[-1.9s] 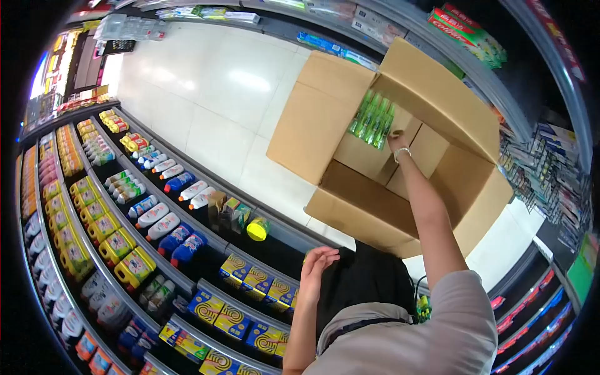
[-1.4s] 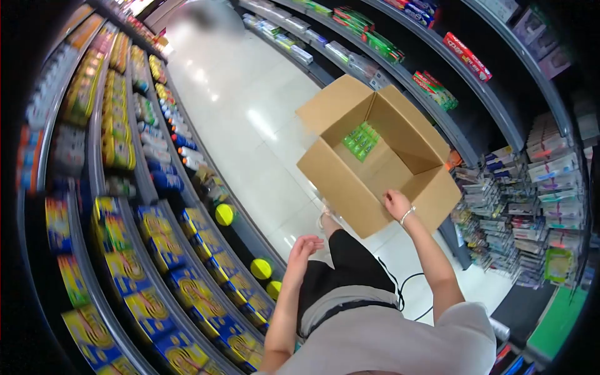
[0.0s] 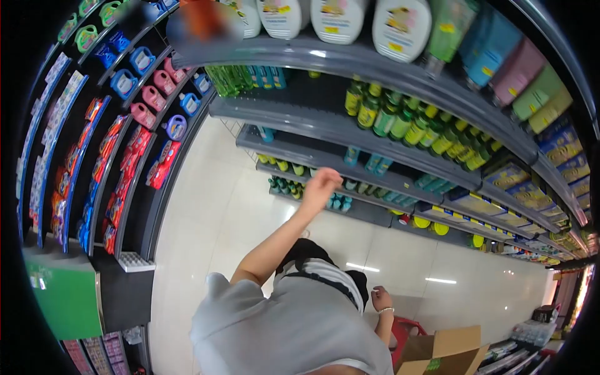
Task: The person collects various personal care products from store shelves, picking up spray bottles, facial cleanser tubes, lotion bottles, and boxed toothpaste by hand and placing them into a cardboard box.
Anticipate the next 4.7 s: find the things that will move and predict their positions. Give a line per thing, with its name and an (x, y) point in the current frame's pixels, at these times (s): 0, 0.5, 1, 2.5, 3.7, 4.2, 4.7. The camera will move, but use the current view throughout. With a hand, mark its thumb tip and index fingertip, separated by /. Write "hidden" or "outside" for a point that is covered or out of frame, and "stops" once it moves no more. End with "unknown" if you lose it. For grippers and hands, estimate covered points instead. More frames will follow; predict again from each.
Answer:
clear green spray bottle: hidden (222, 82) (224, 83) (205, 136) (290, 169) (418, 298) (465, 327)
clear green spray bottle: hidden (212, 80) (215, 81) (198, 140) (283, 158) (426, 283) (476, 288)
blue spray bottle: hidden hidden hidden hidden (308, 194) (406, 303) (451, 332)
left hand: (335, 180)/(337, 175) (233, 80)/(205, 76) (237, 78)/(211, 74) (210, 142)/(208, 135) (289, 180)/(294, 163) (414, 291)/(420, 287) (478, 293)/(471, 293)
right hand: (372, 291)/(374, 287) (300, 242)/(303, 238) (294, 244)/(300, 241) (222, 124)/(221, 110) (297, 189)/(306, 182) (401, 297)/(412, 304) (460, 321)/(453, 322)

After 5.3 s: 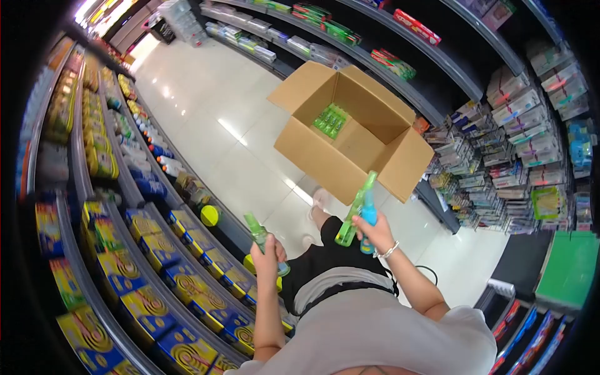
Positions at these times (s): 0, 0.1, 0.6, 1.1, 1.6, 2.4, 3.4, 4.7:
clear green spray bottle: (355, 210) (364, 181) (352, 120) (343, 132) stops
clear green spray bottle: (266, 245) (274, 222) (297, 157) (301, 159) (312, 144) (349, 119) (361, 145) (365, 145)
blue spray bottle: (368, 218) (375, 190) (358, 128) (348, 139) (353, 141) (351, 136) stops
left hand: (269, 233)/(274, 241) (280, 214)/(281, 222) (306, 155)/(303, 159) (313, 154)/(310, 158) (323, 139)/(320, 144) (350, 122)/(346, 124) (362, 145)/(354, 135) (388, 157)/(390, 158)
right hand: (354, 218)/(358, 215) (362, 188)/(366, 189) (348, 126)/(351, 130) (340, 136)/(346, 139) (348, 141)/(355, 143) (359, 128)/(362, 129) (347, 169)/(353, 163) (418, 243)/(421, 235)

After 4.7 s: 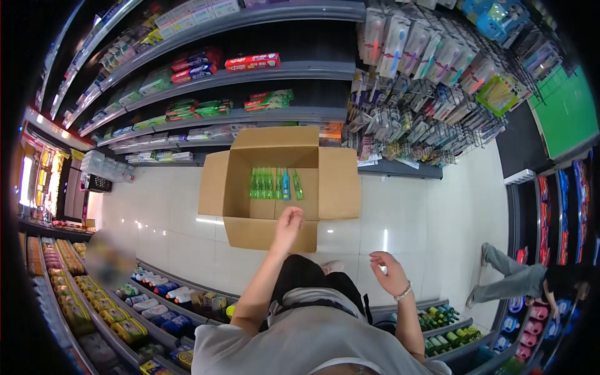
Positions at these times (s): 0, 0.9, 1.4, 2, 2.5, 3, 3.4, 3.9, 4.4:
left hand: (299, 213)/(301, 212) (439, 198)/(438, 200) (379, 232)/(378, 233) (466, 321)/(465, 322) (495, 365)/(494, 365) (504, 354)/(506, 357) (503, 351)/(504, 354) (503, 344)/(504, 347) (509, 351)/(509, 353)
right hand: (372, 266)/(372, 257) (455, 233)/(453, 226) (429, 203)/(423, 202) (463, 307)/(459, 311) (481, 350)/(480, 353) (500, 373)/(499, 374) outside outside outside

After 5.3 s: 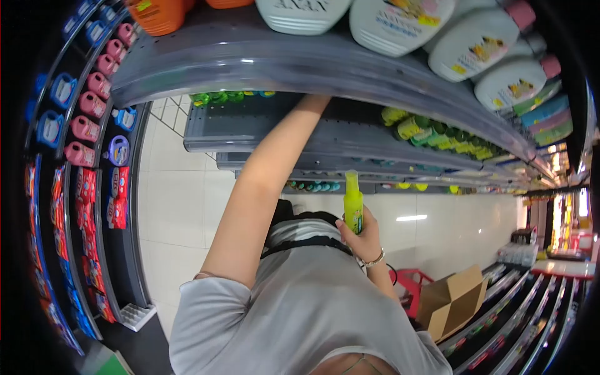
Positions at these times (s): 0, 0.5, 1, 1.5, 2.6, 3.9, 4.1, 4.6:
yellow-green spray bottle: (353, 204) (363, 220) (369, 217) (370, 209) (404, 285) (467, 281) (471, 280) (473, 293)
yellow-green spray bottle: hidden hidden hidden (357, 126) (391, 292) (467, 275) (472, 272) (477, 286)
yellow-green spray bottle: hidden hidden hidden (341, 124) (397, 294) (476, 267) (480, 264) (493, 271)
left hand: (353, 68)/(350, 55) (368, 66)/(366, 55) (361, 69)/(359, 57) (350, 121)/(350, 118) (390, 310)/(387, 295) (465, 273)/(459, 273) (471, 269)/(464, 270) (480, 270)/(478, 268)
right hand: (338, 222)/(347, 217) (347, 235)/(358, 230) (352, 232)/(362, 228) (352, 224)/(361, 218) (394, 296)/(396, 281) (472, 277)/(468, 272) (477, 274)/(473, 271) (476, 289)/(474, 284)

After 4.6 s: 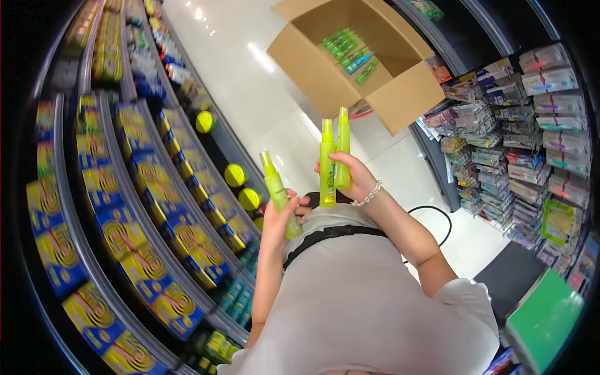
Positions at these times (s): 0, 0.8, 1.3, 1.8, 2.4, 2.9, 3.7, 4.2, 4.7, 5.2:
yellow-green spray bottle: (343, 150) (390, 77) (379, 83) (377, 88) stops
yellow-green spray bottle: (327, 166) (374, 80) (365, 87) (369, 87) stops
yellow-green spray bottle: (279, 196) (344, 46) (359, 49) (365, 64) stops
left hand: (295, 198)/(294, 196) (345, 48)/(351, 58) (359, 56)/(353, 51) (364, 74)/(358, 67) (350, 65)/(353, 65) (382, 120)/(387, 120) (307, 318)/(306, 321) (265, 364)/(259, 363) (284, 356)/(277, 354) outside
right hand: (332, 154)/(323, 153) (382, 71)/(372, 71) (367, 78)/(370, 85) (366, 87)/(374, 92) (359, 63)/(361, 60) (370, 183)/(373, 180) (284, 318)/(285, 319) outside outside outside

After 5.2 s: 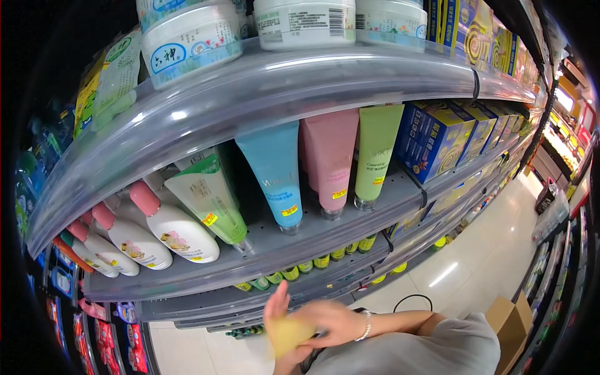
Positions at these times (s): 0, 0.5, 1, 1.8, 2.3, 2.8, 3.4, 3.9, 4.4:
yellow facial cleanser tube: (292, 334) (264, 356) (299, 349) (482, 302) (490, 243) (500, 220) (524, 223) (547, 274) (527, 317)
green facial cleanser tube: (376, 155) (376, 155) (488, 225) (541, 319) (564, 294) (568, 257) (567, 284) (540, 339) (469, 366)
left hand: (304, 334)/(284, 305) (271, 353)/(268, 347) (311, 346)/(302, 341) (477, 311)/(474, 302) (486, 257)/(484, 252) (497, 231)/(495, 231) (520, 231)/(518, 230) (542, 279)/(542, 277) (523, 319)/(521, 317)
right hand: (307, 343)/(297, 318) (373, 181)/(394, 159) (455, 214)/(475, 204) (538, 314)/(535, 316) (564, 292)/(562, 296) (568, 256)/(566, 262) (565, 281)/(564, 289) (540, 338)/(537, 343) (472, 360)/(464, 366)

